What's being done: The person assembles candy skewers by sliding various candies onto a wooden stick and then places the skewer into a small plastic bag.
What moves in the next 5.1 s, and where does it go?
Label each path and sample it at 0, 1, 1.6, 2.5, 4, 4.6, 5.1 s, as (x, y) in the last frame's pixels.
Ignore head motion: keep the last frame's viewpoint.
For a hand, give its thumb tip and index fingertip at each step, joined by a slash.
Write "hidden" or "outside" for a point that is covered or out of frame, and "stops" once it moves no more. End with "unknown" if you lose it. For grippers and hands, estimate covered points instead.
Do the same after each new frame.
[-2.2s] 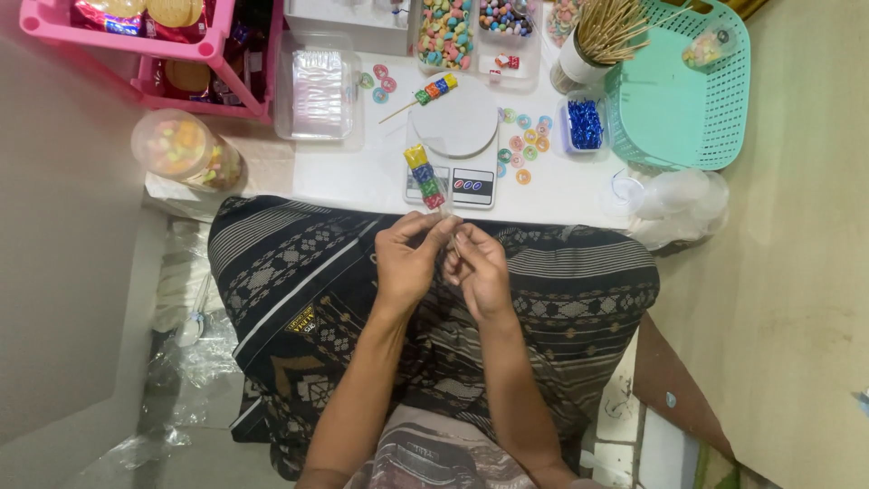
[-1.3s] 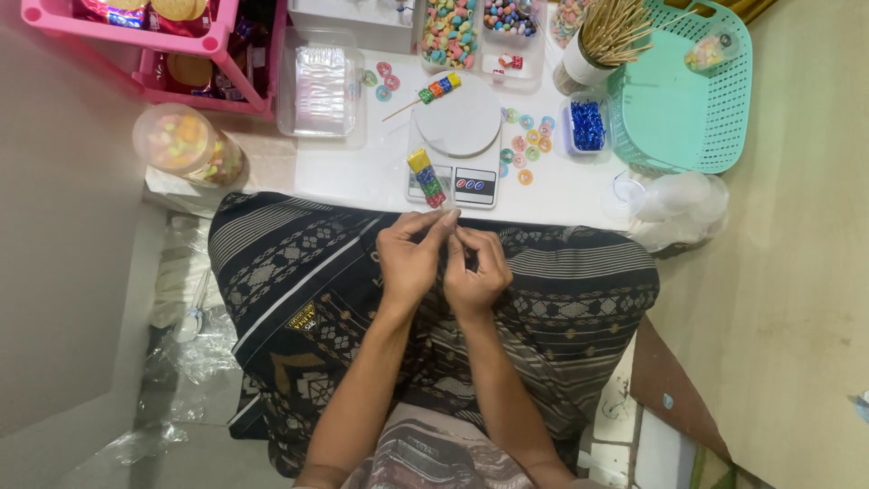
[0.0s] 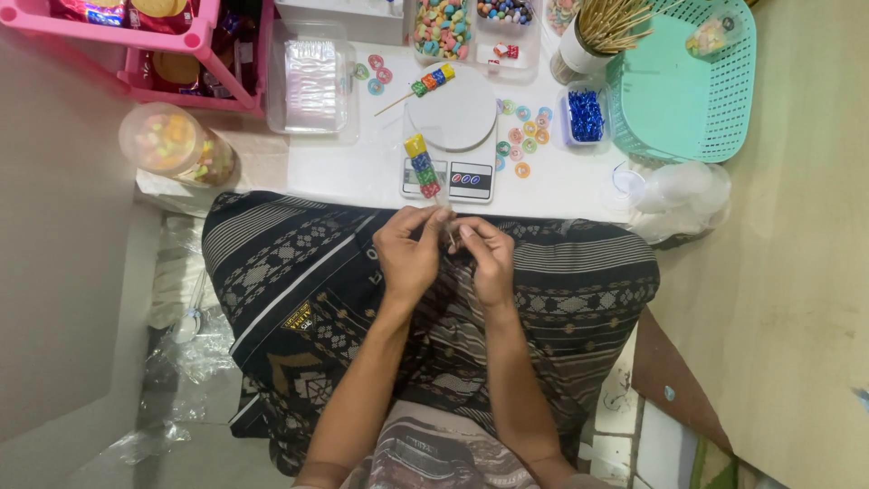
candy skewer in clear plastic bag: (425, 171) (444, 183) (440, 180) (433, 176) (461, 162) stops
left hand: (447, 208)/(448, 210) (444, 217)/(447, 226) (441, 214)/(446, 226) (438, 212)/(446, 221) (433, 206)/(430, 201) stops
right hand: (462, 226)/(449, 230) (586, 121)/(584, 114) (580, 127)/(584, 123) (599, 116)/(607, 101) (460, 172)/(467, 172) (439, 200)/(438, 195) (439, 203)/(444, 195)

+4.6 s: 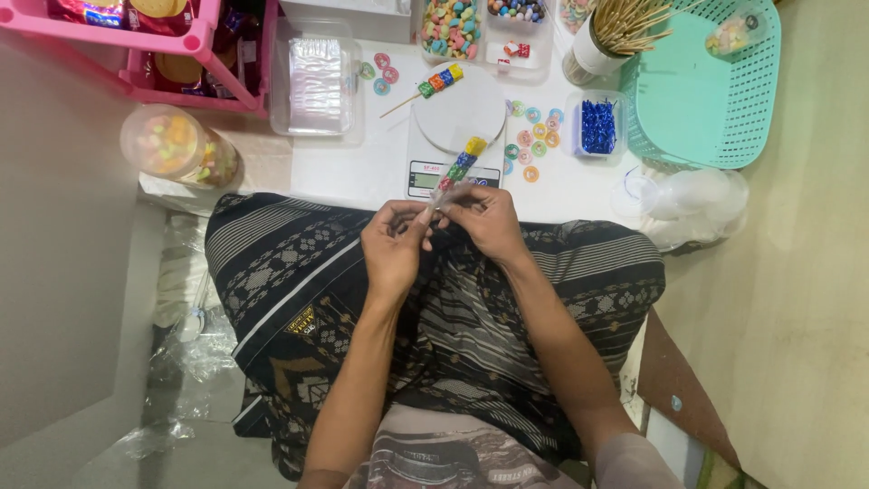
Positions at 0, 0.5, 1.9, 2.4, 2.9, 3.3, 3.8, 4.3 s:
candy skewer in clear plastic bag: (459, 167) (462, 167) (463, 166) (482, 178) (481, 279) (522, 342) (500, 202) (482, 186)
blue twist tie: hidden hidden (440, 216) (445, 222) (458, 271) (469, 314) (454, 237) (437, 226)
left hand: (427, 213)/(425, 207) (431, 212)/(428, 204) (429, 212)/(426, 207) (435, 220)/(440, 218) (460, 273)/(460, 274) (465, 309)/(465, 310) (444, 230)/(445, 229) (425, 220)/(428, 224)
right hand: (440, 208)/(439, 203) (440, 211)/(445, 203) (445, 222)/(447, 215) (453, 225)/(452, 222) (482, 258)/(476, 252) (482, 311)/(479, 307) (460, 242)/(467, 224) (440, 230)/(442, 228)

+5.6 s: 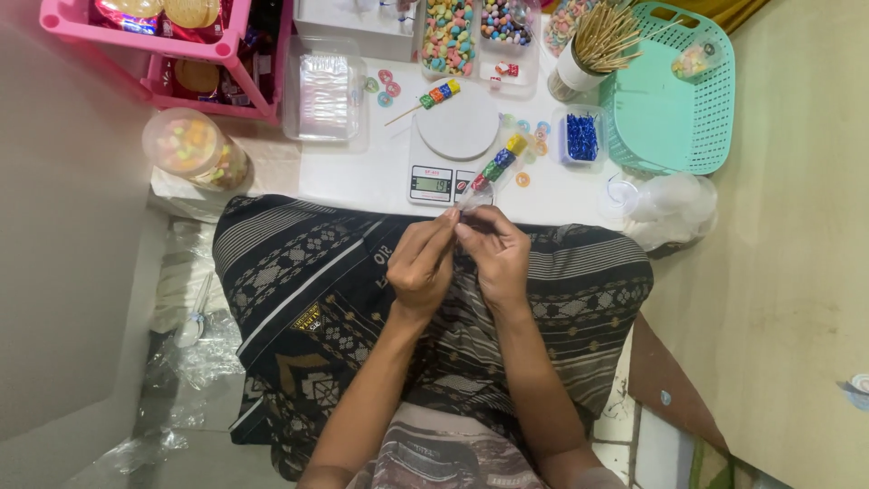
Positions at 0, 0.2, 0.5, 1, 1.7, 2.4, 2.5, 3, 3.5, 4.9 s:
candy skewer in clear plastic bag: (496, 167) (497, 168) (495, 173) (498, 190) (475, 197) (469, 214) (459, 220) (434, 222) (425, 215) (435, 192)
blue twist tie: hidden hidden (463, 216) (464, 224) hidden hidden hidden (427, 264) (420, 257) (438, 247)
light blue round sticker: (503, 176) (503, 176) (503, 176) (503, 176) (503, 176) (503, 176) (503, 176) (503, 176) (505, 175) (530, 237)
left hand: (454, 217)/(461, 212) (454, 216)/(458, 215) (456, 224)/(457, 217) (466, 227)/(468, 210) (453, 223)/(457, 226) (462, 236)/(463, 225) (464, 241)/(458, 221) (433, 230)/(437, 220) (425, 223)/(429, 214) (437, 203)/(431, 190)
right hand: (453, 226)/(460, 215) (454, 220)/(459, 213) (467, 216)/(464, 213) (473, 222)/(470, 223) (485, 226)/(475, 230) (462, 221)/(467, 226) (461, 223)/(462, 228) (536, 176)/(532, 167) (496, 183)/(499, 172) (522, 213)/(523, 202)

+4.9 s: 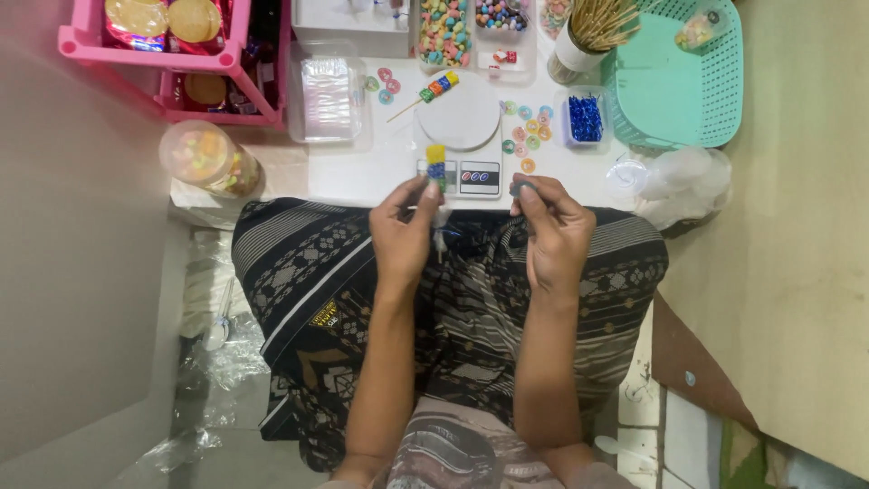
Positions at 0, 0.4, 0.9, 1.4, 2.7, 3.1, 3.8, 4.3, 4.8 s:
candy skewer in clear plastic bag: (436, 175) (468, 200) (483, 206) (471, 204) (482, 207) (476, 211) stops
blue twist tie: (443, 230) (472, 255) hidden hidden hidden hidden hidden (470, 263) (474, 264)
light blue round sticker: (517, 189) (501, 211) (492, 212) (477, 218) (489, 203) (486, 212) (480, 213) stops
left hand: (438, 186)/(433, 174) (472, 215)/(463, 186) (480, 220)/(477, 196) (468, 215)/(462, 190) (473, 208)/(475, 197) (488, 216)/(472, 199) (475, 210)/(468, 199) stops
right hand: (522, 188)/(523, 178) (510, 206)/(518, 197) (501, 210)/(508, 204) (482, 220)/(491, 211) (491, 204)/(493, 212) (484, 208)/(488, 218) (481, 214)/(481, 209) (479, 214)/(483, 201) (481, 209)/(507, 188)

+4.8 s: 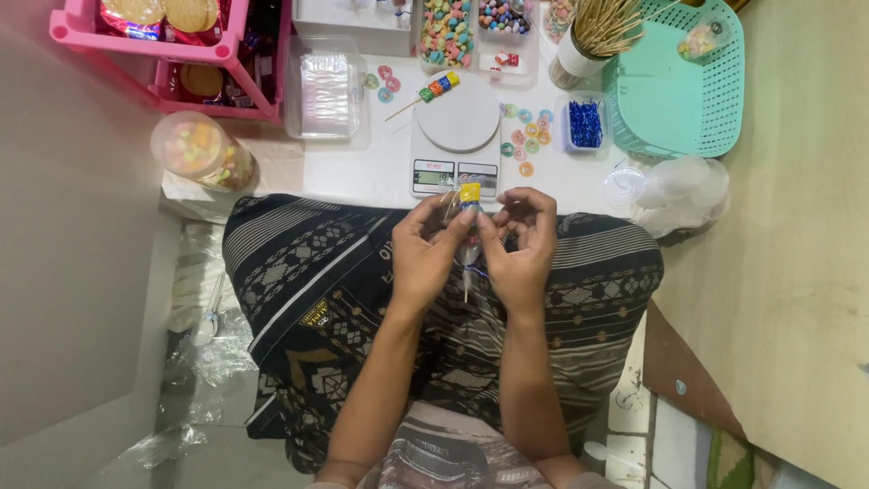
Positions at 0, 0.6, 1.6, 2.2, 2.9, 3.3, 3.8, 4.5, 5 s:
candy skewer in clear plastic bag: (470, 215) (468, 215) (418, 200) (417, 200) (412, 195) (403, 186) (397, 190) stops
blue twist tie: (471, 268) hidden (423, 258) (419, 259) (419, 250) (413, 240) (406, 242) stops
light blue round sticker: (477, 213) (483, 211) (551, 201) (654, 95) hidden hidden hidden hidden hidden
left hand: (477, 213)/(467, 196) (475, 220)/(464, 197) (428, 196)/(418, 183) (422, 198)/(414, 183) (418, 193)/(410, 179) (409, 183)/(399, 170) (401, 190)/(393, 174) (405, 194)/(398, 180) (406, 195)/(399, 181)
right hand: (480, 212)/(508, 191) (483, 216)/(489, 215) (547, 198)/(566, 185) (655, 97)/(663, 92) (646, 25)/outside (601, 63)/(602, 57) (422, 87)/(420, 85) (387, 90)/(387, 87) (402, 78)/(399, 72)

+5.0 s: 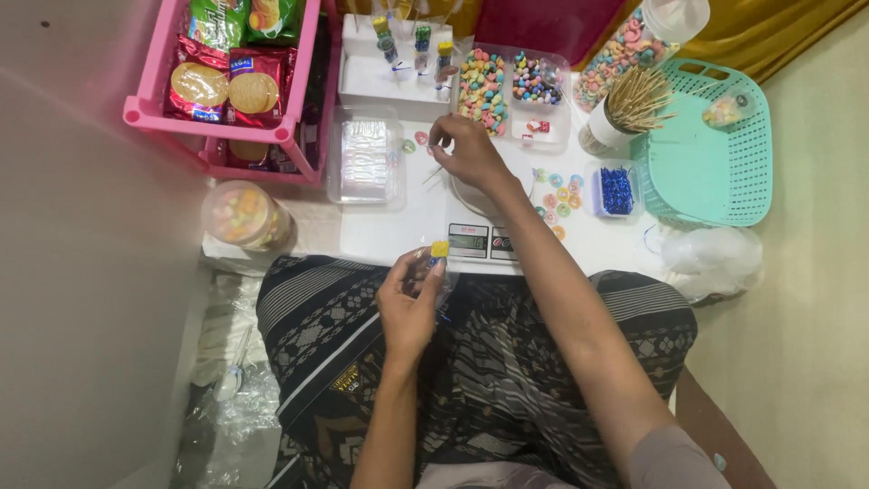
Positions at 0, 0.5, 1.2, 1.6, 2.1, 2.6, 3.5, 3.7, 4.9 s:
candy skewer in clear plastic bag: (437, 266) (454, 277) (505, 301) (510, 306) (512, 306) (514, 303) (513, 308) (512, 309) (528, 315)
blue twist tie: (441, 315) (460, 327) (496, 352) (500, 357) (501, 358) hidden hidden hidden hidden
teal round sticker: hidden (508, 219) (540, 300) (539, 311) (520, 322) (518, 316) (511, 319) (513, 320) (523, 326)
left hand: (443, 267)/(435, 252) (461, 278)/(451, 258) (505, 304)/(497, 282) (509, 308)/(502, 282) (499, 306)/(505, 282) (505, 308)/(509, 287) (514, 314)/(510, 294) (510, 308)/(509, 292) (531, 333)/(526, 298)
right hand: (434, 149)/(433, 144) (510, 224)/(508, 216) (538, 299)/(540, 289) (542, 305)/(542, 300) (527, 319)/(537, 281) (521, 314)/(530, 285) (516, 312)/(548, 267) (510, 313)/(528, 277) (527, 312)/(531, 298)

